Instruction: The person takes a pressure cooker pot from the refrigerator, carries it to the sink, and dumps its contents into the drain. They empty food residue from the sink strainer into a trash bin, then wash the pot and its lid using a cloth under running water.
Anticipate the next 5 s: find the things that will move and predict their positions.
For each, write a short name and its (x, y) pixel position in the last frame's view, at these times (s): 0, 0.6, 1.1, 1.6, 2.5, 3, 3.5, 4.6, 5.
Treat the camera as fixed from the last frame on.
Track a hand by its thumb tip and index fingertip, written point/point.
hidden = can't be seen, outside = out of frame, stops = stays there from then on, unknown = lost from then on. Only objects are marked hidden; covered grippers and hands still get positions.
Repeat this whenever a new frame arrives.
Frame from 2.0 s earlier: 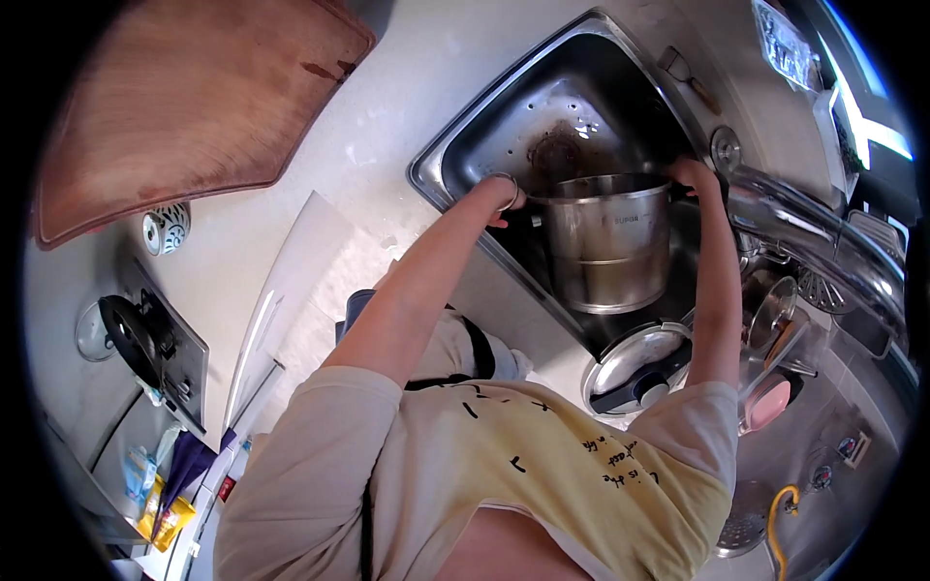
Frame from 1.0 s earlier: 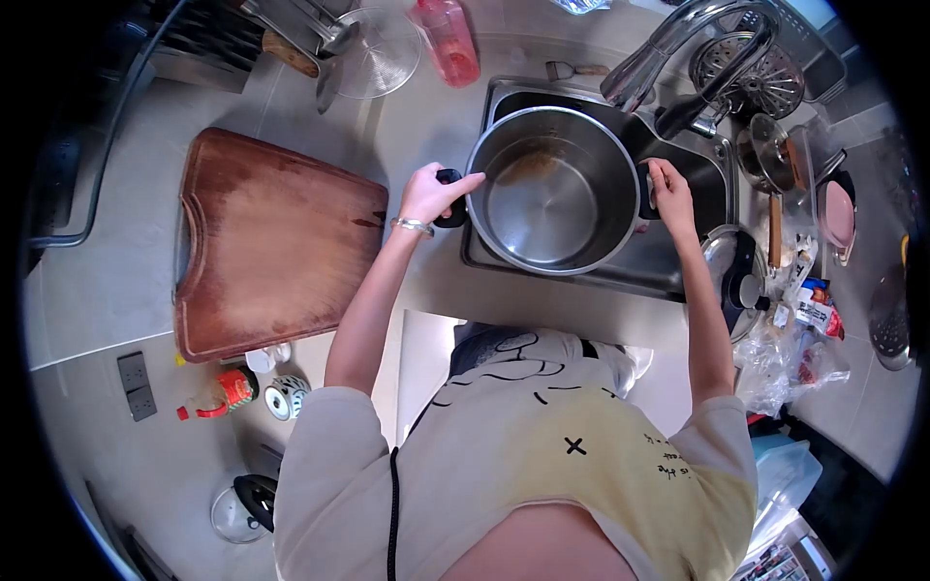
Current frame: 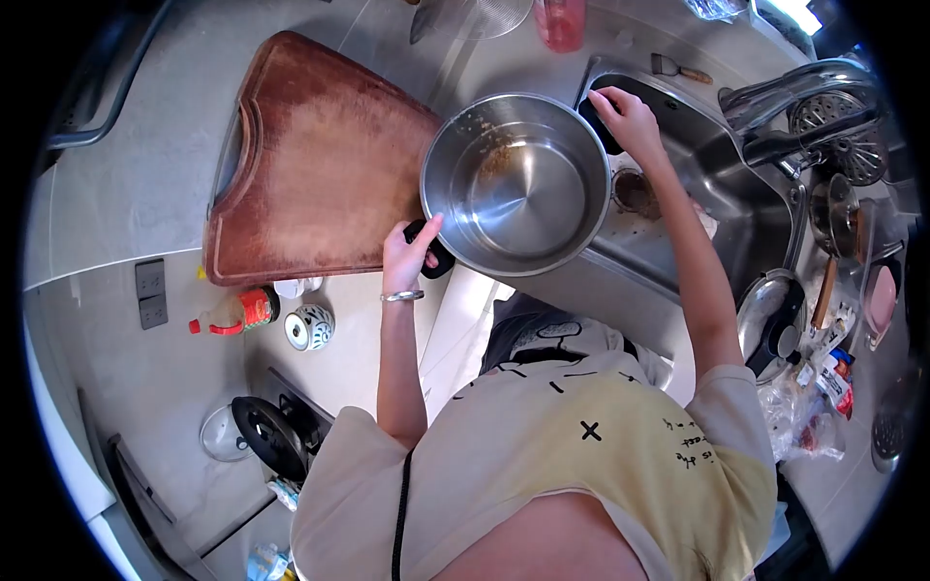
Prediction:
left hand: (438, 217)/(428, 230) (435, 215)/(428, 230) (425, 213)/(428, 233) stops
right hand: (593, 95)/(596, 97) (648, 123)/(630, 131) (663, 240)/(663, 241) (657, 210)/(669, 197) (628, 197)/(627, 192) (632, 205)/(631, 196) (629, 200)/(631, 197) (635, 197)/(628, 190) (641, 199)/(633, 190)

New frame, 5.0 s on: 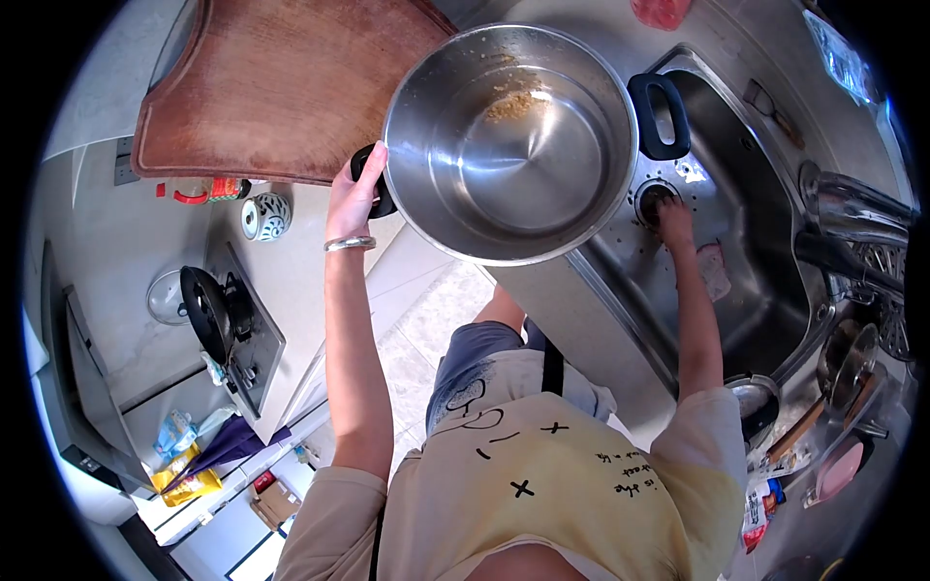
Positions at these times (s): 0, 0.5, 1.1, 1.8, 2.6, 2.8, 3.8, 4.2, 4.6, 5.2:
left hand: (381, 146)/(386, 154) (376, 143)/(383, 146) (374, 145)/(383, 149) (373, 145)/(385, 150) (366, 149)/(377, 150) (365, 147)/(377, 149) (363, 148)/(382, 156) (360, 149)/(379, 152) stops
right hand: (664, 222)/(661, 208) (662, 213)/(656, 202) (662, 214)/(659, 205) (658, 213)/(658, 209) (698, 216)/(698, 213) (674, 209)/(674, 205) (641, 230)/(632, 219) (610, 213)/(613, 184) (627, 245)/(629, 213) (648, 214)/(649, 185)

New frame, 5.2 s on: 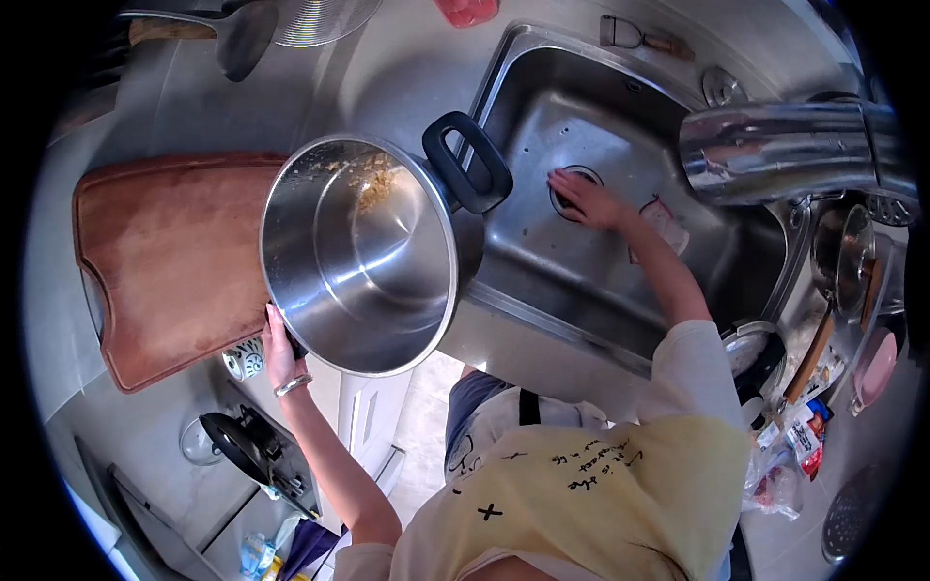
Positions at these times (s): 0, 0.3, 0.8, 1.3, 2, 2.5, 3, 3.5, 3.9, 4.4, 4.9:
metal sink strainer basket: (573, 196) (573, 196) (573, 196) (573, 196) (573, 196) (573, 196) (574, 199) (581, 223) (599, 311) (601, 353) (598, 337)
left hand: (268, 307)/(285, 296) (268, 309)/(283, 298) (271, 303)/(286, 312) (268, 300)/(290, 306) (266, 300)/(289, 303) (270, 300)/(293, 302) (273, 297)/(293, 289) (290, 349)/(261, 325) (500, 449)/(502, 425) (607, 350)/(615, 293) (596, 318)/(606, 278)
right hand: (567, 210)/(554, 182) (557, 150)/(558, 118) (540, 190)/(528, 161) (549, 249)/(531, 223) (611, 221)/(620, 208) (599, 202)/(598, 192) (584, 202)/(584, 194) (601, 219)/(603, 212) (623, 298)/(625, 293) (612, 337)/(618, 331) (592, 357)/(601, 348)

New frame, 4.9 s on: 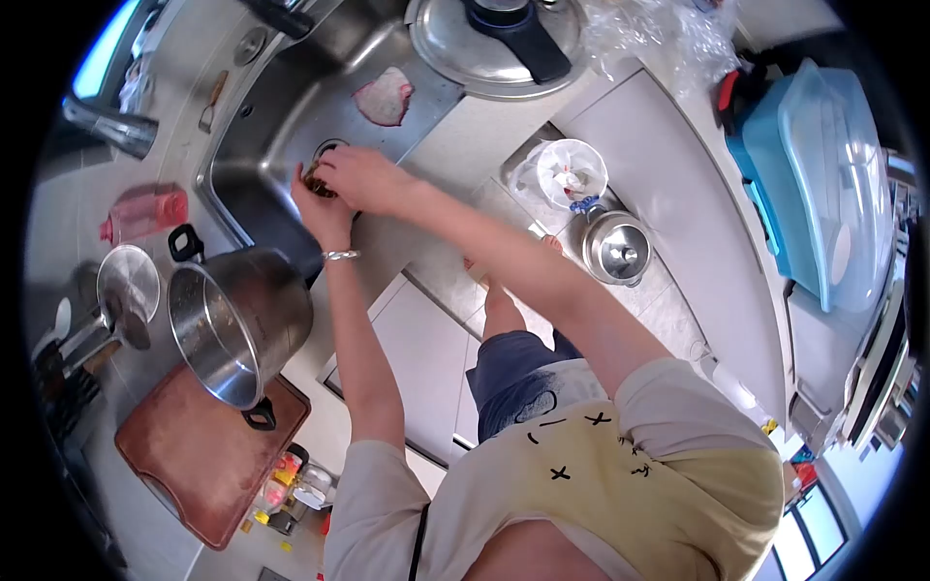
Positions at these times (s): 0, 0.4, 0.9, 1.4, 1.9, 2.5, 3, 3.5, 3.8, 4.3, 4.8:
metal sink strainer basket: (318, 180) (328, 177) (334, 176) (333, 179) (325, 176) (294, 156) (294, 154) (291, 155) (289, 158) (287, 165) (288, 168)
left hand: (344, 175)/(301, 164) (355, 176)/(306, 165) (358, 182)/(308, 171) (357, 183)/(306, 172) (349, 174)/(297, 172) (307, 143)/(265, 150) (306, 139)/(264, 148) (301, 142)/(264, 150) (298, 145)/(260, 153) (297, 152)/(259, 161) (298, 155)/(261, 163)
right hand: (339, 188)/(326, 179) (389, 195)/(378, 179) (378, 200)/(375, 183) (376, 202)/(372, 183) (384, 183)/(374, 168) (404, 178)/(388, 160) stops

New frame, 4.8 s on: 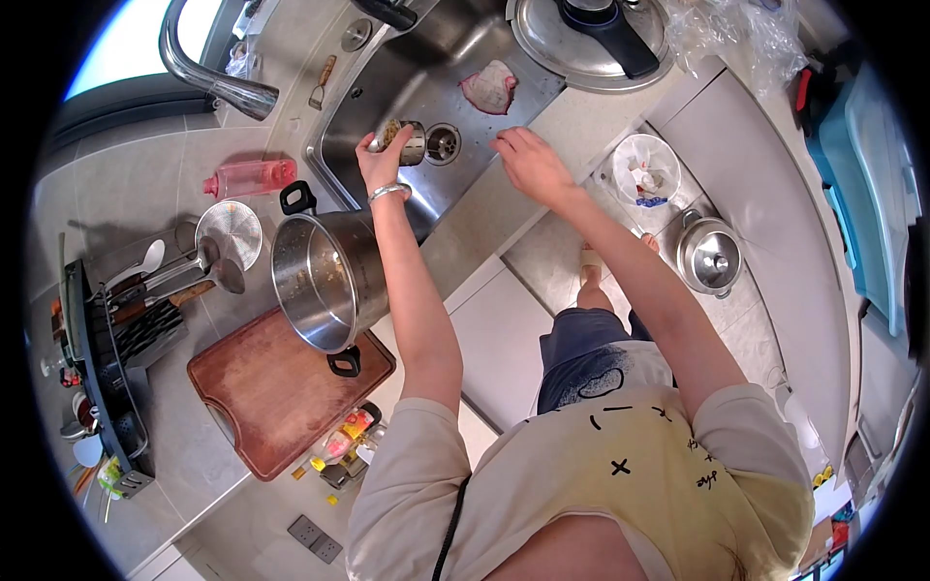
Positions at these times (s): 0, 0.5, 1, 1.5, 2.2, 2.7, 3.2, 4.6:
metal sink strainer basket: (403, 141) (403, 141) (404, 139) (406, 141) (407, 139) (435, 142) (628, 142) (654, 177)
left hand: (414, 129)/(376, 135) (413, 127)/(376, 135) (411, 122)/(376, 130) (415, 125)/(381, 135) (418, 124)/(379, 129) (455, 145)/(398, 126) (416, 172)/(417, 175) (438, 171)/(425, 167)

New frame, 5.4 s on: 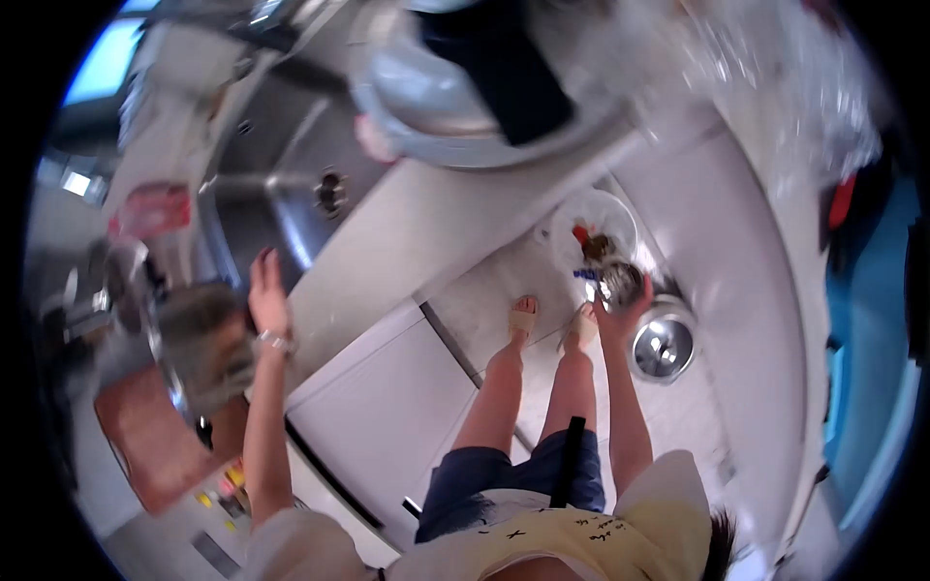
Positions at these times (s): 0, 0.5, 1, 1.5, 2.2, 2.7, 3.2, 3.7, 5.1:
steel pressure cooker pot: (203, 349) (203, 349) (203, 349) (203, 349) (197, 349) (183, 313) (207, 214) (228, 226) (254, 191)
metal sink strainer basket: (619, 283) (224, 244) (311, 195) (246, 229) (249, 214) (249, 214) hidden hidden hidden
chrome faucet handle: (276, 4) (276, 4) hidden hidden (232, 12) (223, 13) stops
left hand: (270, 258)/(268, 250) (254, 269)/(254, 264) (255, 270)/(249, 262) (140, 319)/(129, 308) (189, 398)/(206, 391) (165, 381)/(175, 375) (163, 277)/(168, 279) (161, 270)/(161, 276) (234, 249)/(235, 246)
right hand: (597, 293)/(646, 274) (221, 292)/(204, 204) (313, 209)/(301, 172) (241, 233)/(230, 219) (241, 13)/(230, 3) (161, 103)/(175, 87) (142, 167)/(144, 169) (192, 150)/(203, 138) (194, 134)/(181, 129)

